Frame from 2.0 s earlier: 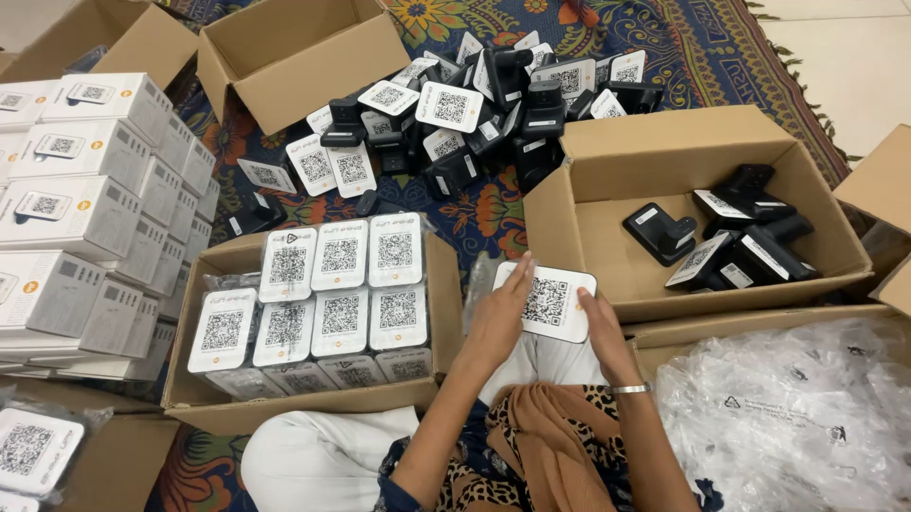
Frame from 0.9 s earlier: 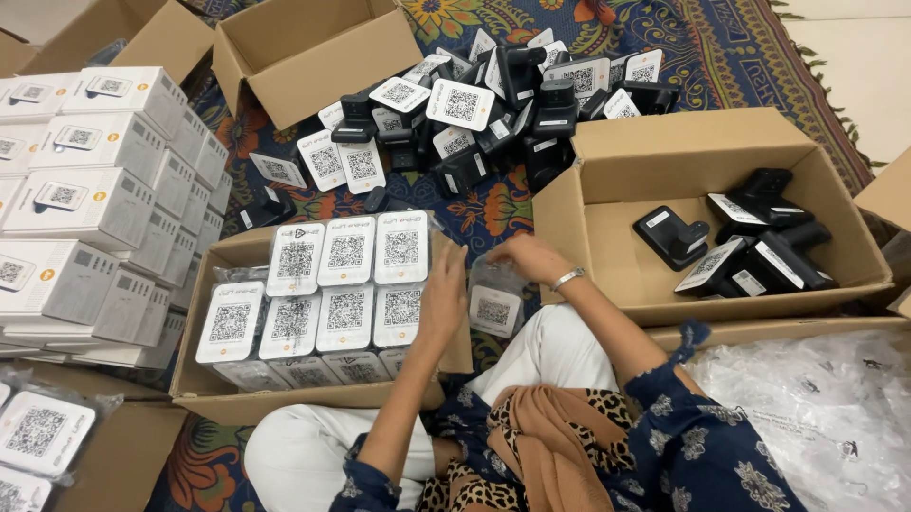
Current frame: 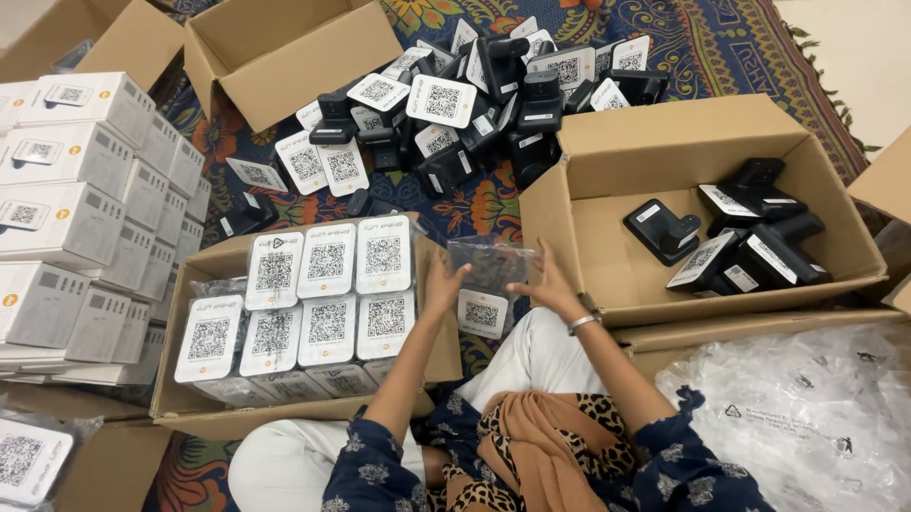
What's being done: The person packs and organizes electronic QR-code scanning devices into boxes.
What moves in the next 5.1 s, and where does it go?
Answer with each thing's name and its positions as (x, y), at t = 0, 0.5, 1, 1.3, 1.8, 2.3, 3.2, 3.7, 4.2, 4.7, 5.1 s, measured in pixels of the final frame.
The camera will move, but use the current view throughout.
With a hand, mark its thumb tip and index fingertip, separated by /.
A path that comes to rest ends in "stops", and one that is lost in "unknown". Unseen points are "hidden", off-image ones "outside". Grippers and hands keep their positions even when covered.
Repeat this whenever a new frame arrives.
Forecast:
black QR scanner with white face: (481, 314) (481, 317) (490, 320) (488, 317) (495, 290) (252, 289) (194, 275) (209, 281) stops
clear plastic bag: (488, 280) (485, 296) (490, 312) (489, 313) (496, 285) (252, 289) (194, 275) (209, 281) stops
left hand: (470, 265)/(439, 240) (475, 264)/(479, 265) (499, 285)/(494, 272) (495, 309)/(493, 288) (481, 276)/(464, 273) (242, 309)/(252, 292) (205, 298)/(189, 299) (217, 306)/(186, 314) (306, 265)/(293, 252) (701, 335)/(708, 320) (707, 380)/(720, 367)
right hand: (510, 287)/(540, 237) (497, 281)/(489, 272) (494, 284)/(492, 272) (515, 270)/(503, 270) (531, 245)/(523, 234) (287, 328)/(261, 288) (224, 318)/(195, 283) (233, 326)/(209, 288) (348, 353)/(332, 315) (723, 386)/(730, 372) (748, 439)/(742, 432)

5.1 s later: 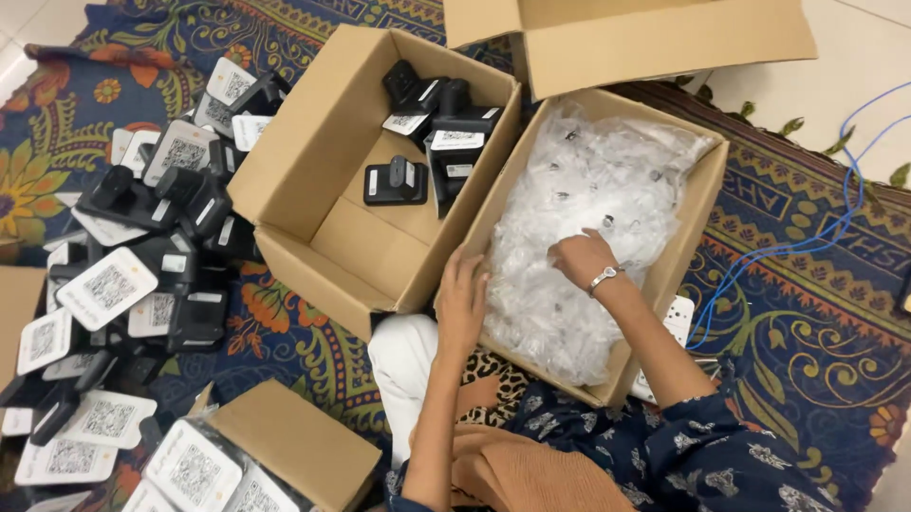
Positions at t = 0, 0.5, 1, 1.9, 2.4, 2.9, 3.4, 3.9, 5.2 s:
clear plastic bag: (567, 267) (373, 385) (243, 433) (263, 424) (281, 438) (275, 444) (284, 425) (301, 438) (288, 392)
left hand: (484, 277)/(482, 259) (317, 378)/(293, 358) (153, 509)/(175, 495) outside (178, 501)/(190, 485) (166, 509)/(172, 500) (195, 479)/(210, 468) (186, 466)/(222, 460) (271, 425)/(251, 401)
right hand: (561, 266)/(556, 264) (341, 359)/(353, 361) (284, 326)/(281, 318) (337, 343)/(348, 356) (318, 411)/(285, 389) (319, 398)/(294, 352) (327, 396)/(301, 325) (338, 414)/(303, 340) (310, 337)/(308, 359)

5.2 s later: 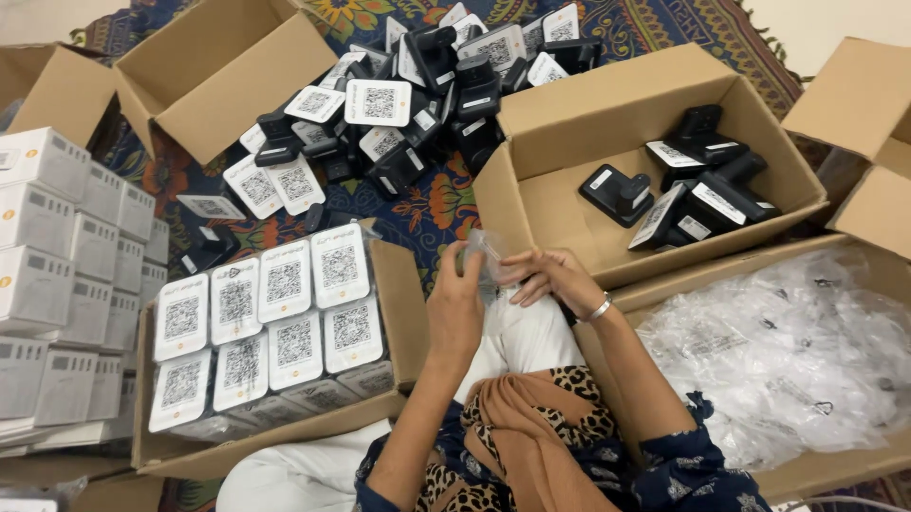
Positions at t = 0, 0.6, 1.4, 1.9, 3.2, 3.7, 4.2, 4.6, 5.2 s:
clear plastic bag: (491, 270) (503, 241) (479, 244) (463, 276) (440, 291) (439, 297) (445, 299) (450, 293) (452, 262)
black QR scanner with white face: (616, 193) (606, 187) (602, 176) (527, 195) (451, 294) (438, 315) (440, 308) (441, 303) (443, 296)
left hand: (470, 282)/(478, 253) (478, 251)/(481, 218) (461, 258)/(451, 222) (433, 278)/(432, 241) (444, 291)/(449, 244) (431, 294)/(426, 257) (424, 292)/(412, 255) (432, 290)/(403, 272) (430, 239)/(454, 210)
right hand: (538, 248)/(506, 261) (585, 190)/(589, 167) (579, 196)/(609, 143) (586, 227)/(564, 201) (466, 321)/(454, 280) (462, 315)/(437, 285) (475, 283)/(466, 281) (479, 256)/(468, 251) (479, 259)/(469, 205)

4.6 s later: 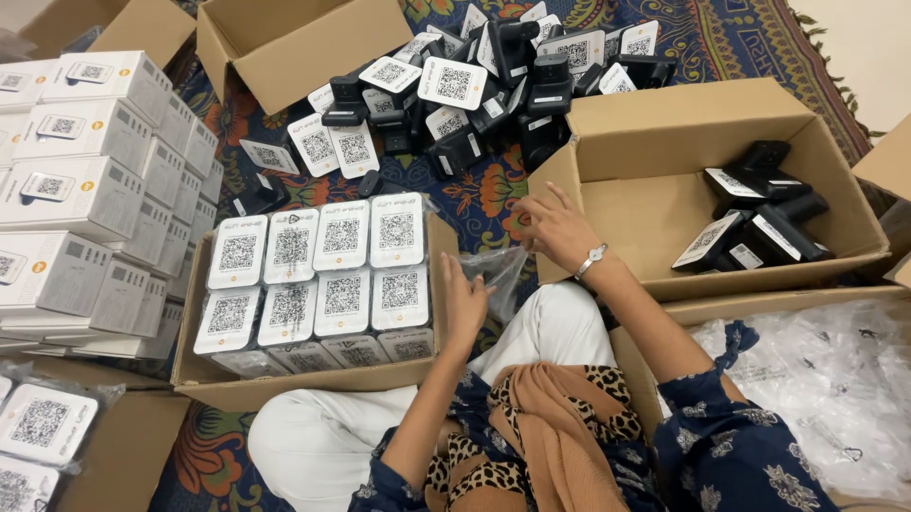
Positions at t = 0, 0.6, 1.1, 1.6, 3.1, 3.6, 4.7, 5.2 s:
clear plastic bag: (495, 280) (501, 251) (496, 245) (506, 244) (506, 275) (426, 312) (414, 328) (400, 338)
black QR scanner with white face: (487, 288) (490, 281) (490, 280) (494, 281) (506, 275) (426, 312) (414, 328) (397, 338)
left hand: (477, 274)/(451, 253) (481, 224)/(511, 200) (461, 205)/(466, 192) (495, 233)/(470, 219) (510, 252)/(498, 240) (413, 273)/(395, 270) (404, 289)/(402, 259) (427, 289)/(433, 259)
right hand: (533, 249)/(522, 242) (528, 252)/(530, 196) (539, 232)/(544, 223) (507, 256)/(552, 214) (517, 272)/(522, 232) (441, 319)/(437, 294) (428, 338)/(427, 309) (457, 320)/(464, 293)

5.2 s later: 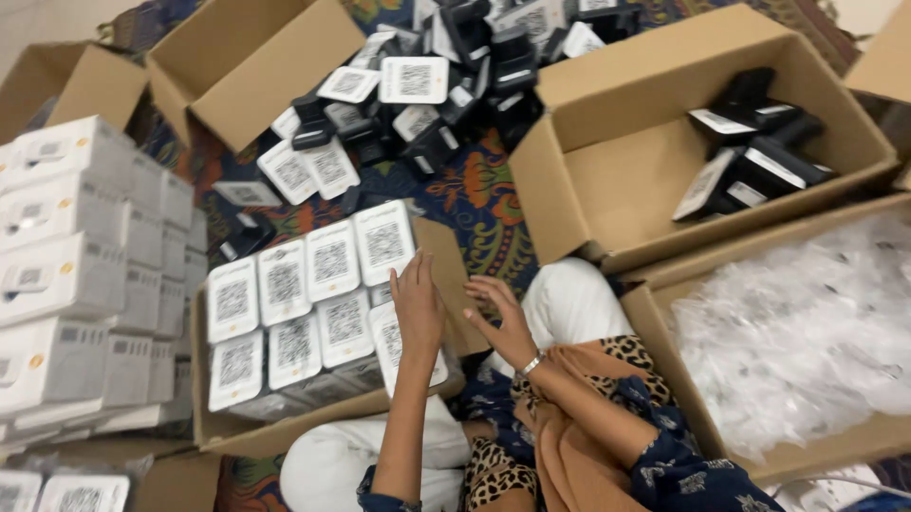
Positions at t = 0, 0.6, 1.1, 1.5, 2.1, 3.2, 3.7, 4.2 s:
clear plastic bag: hidden (828, 307) (688, 240) (561, 257) (551, 261) (548, 269) (530, 265) (564, 280)
left hand: (429, 289)/(430, 258) (724, 296)/(743, 273) (602, 264)/(566, 229) (500, 273)/(520, 268) (460, 252)/(474, 257) (485, 240)/(498, 232) (451, 236)/(468, 246) (486, 239)/(487, 225)
right hand: (465, 315)/(466, 286) (785, 300)/(797, 288) (683, 240)/(687, 222) (626, 250)/(631, 214) (653, 254)/(658, 281) (601, 314)/(565, 280) (638, 277)/(587, 265) (610, 283)/(567, 237)

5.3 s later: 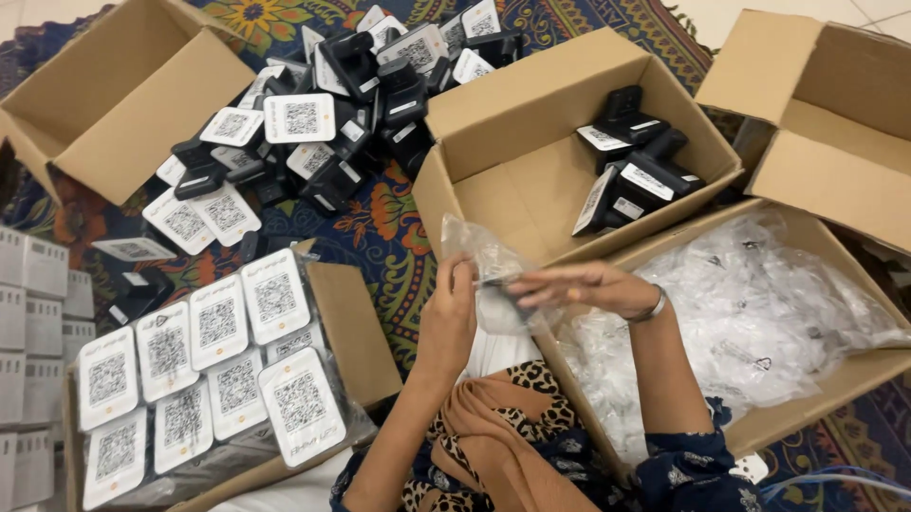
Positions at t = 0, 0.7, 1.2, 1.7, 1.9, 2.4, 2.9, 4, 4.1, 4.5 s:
clear plastic bag: (488, 277) (518, 262) (506, 262) (492, 255) (472, 244) (444, 263) (408, 288) (406, 308) (403, 311) (401, 325)
black QR scanner with white face: (653, 179) (664, 178) (619, 182) (609, 191) (610, 199) (579, 214) (483, 268) (400, 311) (398, 315) (414, 344)
left hand: (471, 288)/(473, 269) (493, 289)/(519, 270) (489, 286)/(515, 262) (491, 274)/(488, 248) (467, 282)/(462, 241) (426, 284)/(415, 250) (384, 313)/(381, 258) (438, 332)/(438, 280) (435, 331)/(425, 279) (395, 332)/(366, 301)
right hand: (571, 291)/(528, 270) (617, 159)/(658, 163) (606, 172)/(608, 172) (621, 199)/(605, 167) (622, 206)/(597, 173) (595, 213)/(583, 188) (521, 232)/(498, 217) (436, 294)/(445, 285) (424, 296)/(436, 284) (395, 313)/(389, 304)

